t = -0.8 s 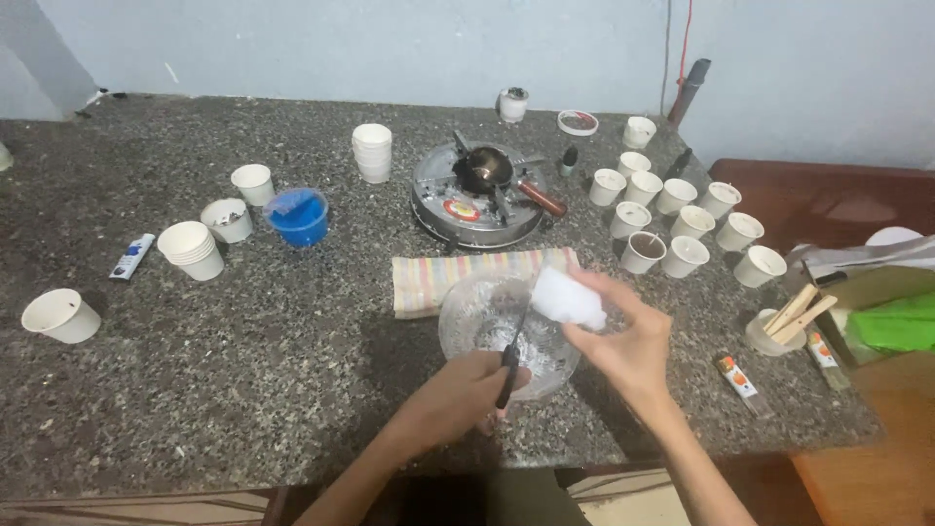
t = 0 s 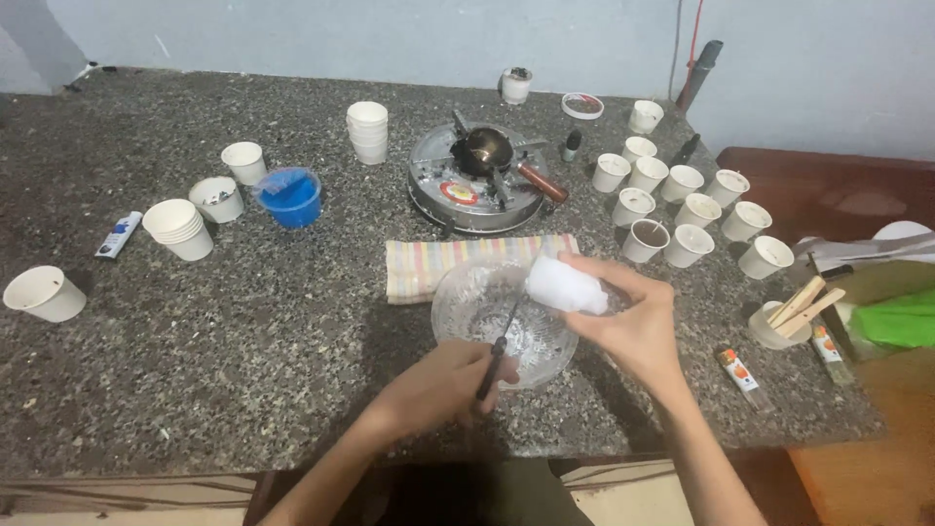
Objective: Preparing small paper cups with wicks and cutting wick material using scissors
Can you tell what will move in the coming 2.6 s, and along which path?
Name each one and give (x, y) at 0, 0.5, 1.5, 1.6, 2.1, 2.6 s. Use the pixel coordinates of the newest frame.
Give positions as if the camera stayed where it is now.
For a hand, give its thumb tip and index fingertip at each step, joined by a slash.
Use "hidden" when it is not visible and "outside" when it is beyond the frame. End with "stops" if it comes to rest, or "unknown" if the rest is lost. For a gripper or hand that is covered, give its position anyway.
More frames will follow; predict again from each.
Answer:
black-handled scissors: (498, 348) (497, 355) (506, 335) (505, 335) (503, 319) (499, 323)
white wax block: (565, 286) (567, 297) (566, 318) (565, 316) (575, 313) (574, 312)
left hand: (508, 367)/(505, 392) (508, 378)/(507, 407) (512, 373)/(488, 394) (509, 372)/(479, 397) (494, 364)/(475, 369) (485, 369)/(460, 381)
right hand: (565, 314)/(569, 260) (570, 325)/(571, 269) (577, 301)/(548, 262) (577, 298)/(548, 262) (585, 278)/(554, 265) (570, 274)/(537, 283)

